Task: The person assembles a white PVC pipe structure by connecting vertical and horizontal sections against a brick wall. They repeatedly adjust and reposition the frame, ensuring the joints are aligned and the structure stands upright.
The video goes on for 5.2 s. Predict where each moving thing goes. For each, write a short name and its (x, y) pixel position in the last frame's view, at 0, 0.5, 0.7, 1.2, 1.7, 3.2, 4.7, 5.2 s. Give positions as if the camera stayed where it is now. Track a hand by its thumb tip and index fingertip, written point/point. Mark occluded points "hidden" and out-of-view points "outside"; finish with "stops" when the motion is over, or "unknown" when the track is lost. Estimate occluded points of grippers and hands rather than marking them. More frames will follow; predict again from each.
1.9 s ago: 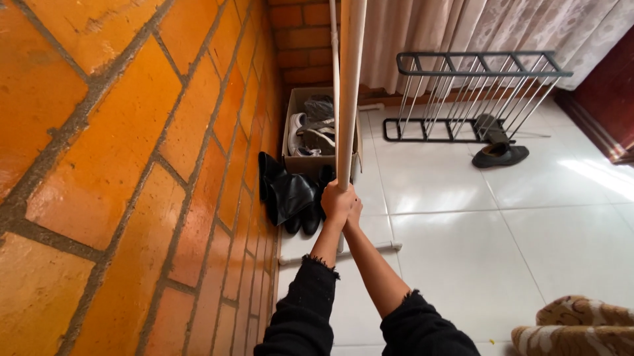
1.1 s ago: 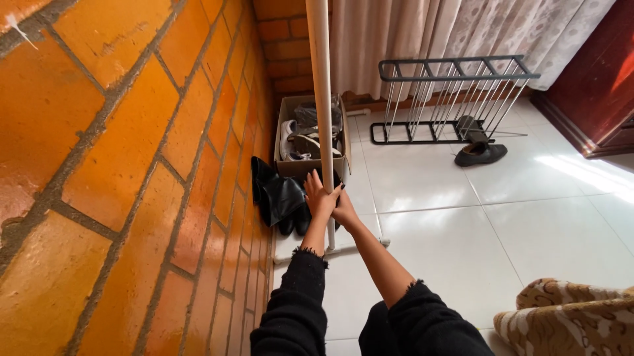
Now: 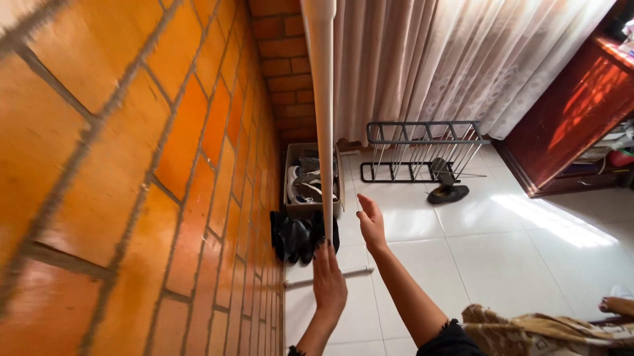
white PVC pipe frame: (326, 148) (326, 148) (326, 148) (326, 148) (326, 148) (326, 148) (208, 36) (248, 38)
left hand: (331, 270)/(326, 243) (387, 290)/(385, 250) (408, 288)/(404, 245) (439, 239)/(426, 198) (443, 156)/(430, 120) (393, 20)/(378, 1) outside outside
right hand: (359, 212)/(359, 194) (413, 258)/(406, 233) (434, 261)/(426, 235) (482, 215)/(472, 185) (475, 141)/(467, 115) outside outside outside

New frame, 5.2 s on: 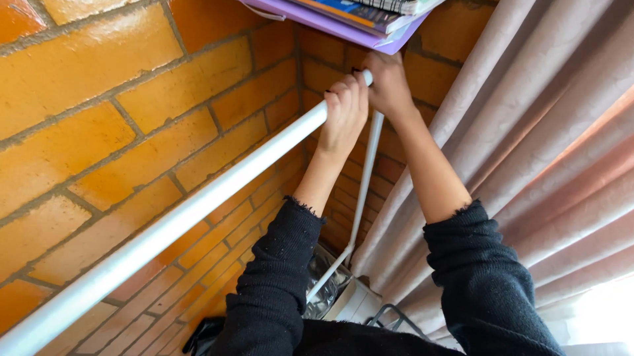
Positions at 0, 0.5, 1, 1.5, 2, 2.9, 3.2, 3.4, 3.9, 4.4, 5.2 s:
white PVC pipe frame: (218, 191) (224, 199) (238, 202) (232, 205) outside stops
left hand: (355, 89)/(351, 72) (391, 92)/(380, 80) (398, 98)/(393, 79) (401, 129)/(420, 112) (372, 196)/(382, 175) (200, 289)/(194, 271) (181, 325)/(172, 309) outside/(154, 343) outside outside outside
right hand: (357, 74)/(365, 70) (385, 78)/(398, 78) (391, 79)/(404, 79) (405, 105)/(443, 64) (407, 136)/(431, 100) (293, 230)/(274, 214) (275, 266)/(247, 254) (263, 291)/(232, 288) outside outside outside

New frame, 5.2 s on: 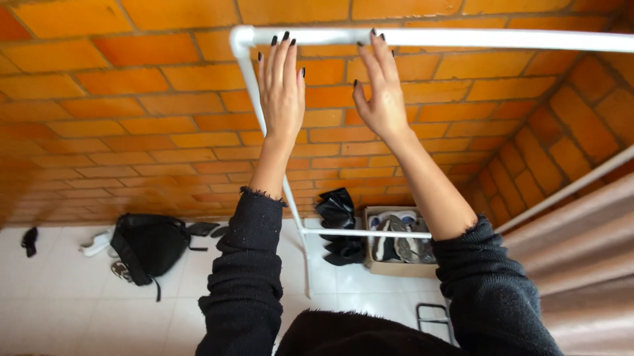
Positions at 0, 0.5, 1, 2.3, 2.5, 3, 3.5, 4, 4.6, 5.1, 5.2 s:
white PVC pipe frame: (280, 173) (283, 140) (288, 148) (293, 168) stops
left hand: (298, 68)/(289, 43) (285, 32)/(270, 9) (294, 24)/(278, 22) (299, 43)/(277, 12) (299, 73)/(251, 28) (244, 186)/(194, 145) (184, 293)/(137, 282) outside outside outside outside
right hand: (360, 83)/(360, 47) (306, 39)/(310, 8) (305, 34)/(312, 15) (313, 42)/(323, 13) (320, 53)/(331, 21) (326, 146)/(336, 118) (306, 202)/(305, 178) (270, 252)/(262, 239) (177, 324)/(161, 317) outside outside

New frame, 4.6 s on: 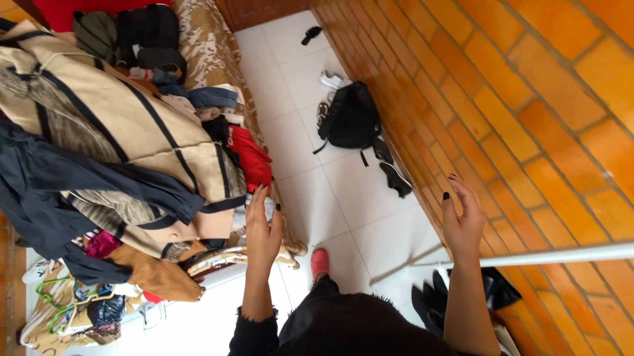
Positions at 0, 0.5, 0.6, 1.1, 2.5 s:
left hand: (275, 209)/(264, 188) (214, 189)/(207, 174) (206, 183)/(203, 171) (196, 117)/(195, 109) (162, 125)/(151, 121)
right hand: (448, 196)/(451, 181) (369, 152)/(366, 137) (359, 142)/(356, 126) (328, 46)/(323, 28) (211, 33)/(201, 28)

